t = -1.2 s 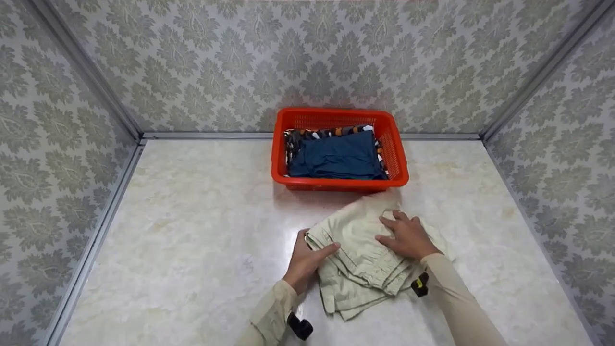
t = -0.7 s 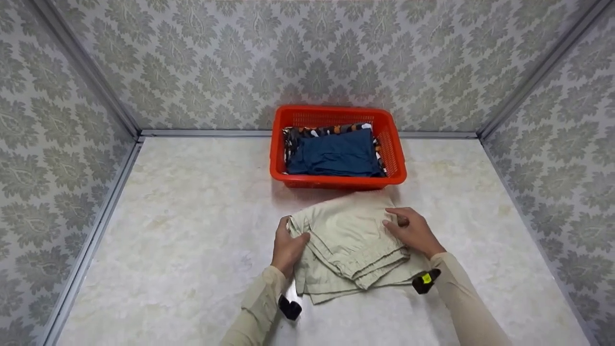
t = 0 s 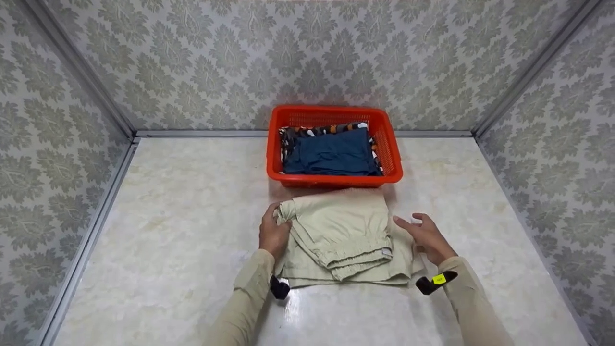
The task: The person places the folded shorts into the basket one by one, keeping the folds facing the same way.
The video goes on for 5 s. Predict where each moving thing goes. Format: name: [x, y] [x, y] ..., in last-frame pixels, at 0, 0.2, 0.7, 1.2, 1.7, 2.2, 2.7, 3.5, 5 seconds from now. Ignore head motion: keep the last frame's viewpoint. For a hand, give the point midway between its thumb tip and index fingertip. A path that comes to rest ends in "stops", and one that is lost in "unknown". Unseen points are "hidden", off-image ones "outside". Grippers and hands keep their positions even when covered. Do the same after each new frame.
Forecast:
folded beige shorts: [341, 236] [342, 236] [339, 236] [338, 237] [336, 236] [336, 238] [340, 235] [338, 189] [333, 145]
left hand: [283, 210] [281, 208] [297, 226] [297, 232] [294, 230] [295, 229] [296, 227] [293, 173] [302, 140]
right hand: [397, 214] [390, 215] [374, 211] [368, 218] [370, 221] [368, 225] [375, 220] [377, 171] [363, 135]

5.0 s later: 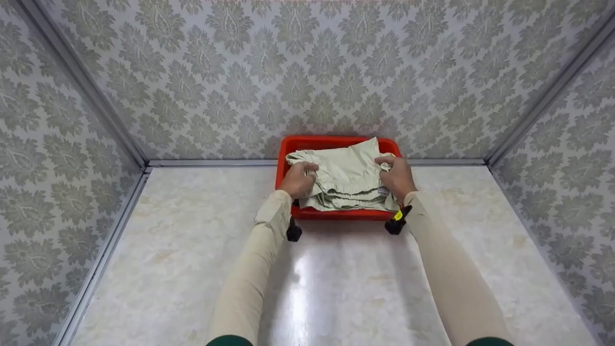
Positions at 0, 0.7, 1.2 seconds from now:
left hand: [312, 171] [305, 188] [333, 186]
right hand: [373, 166] [373, 177] [348, 187]

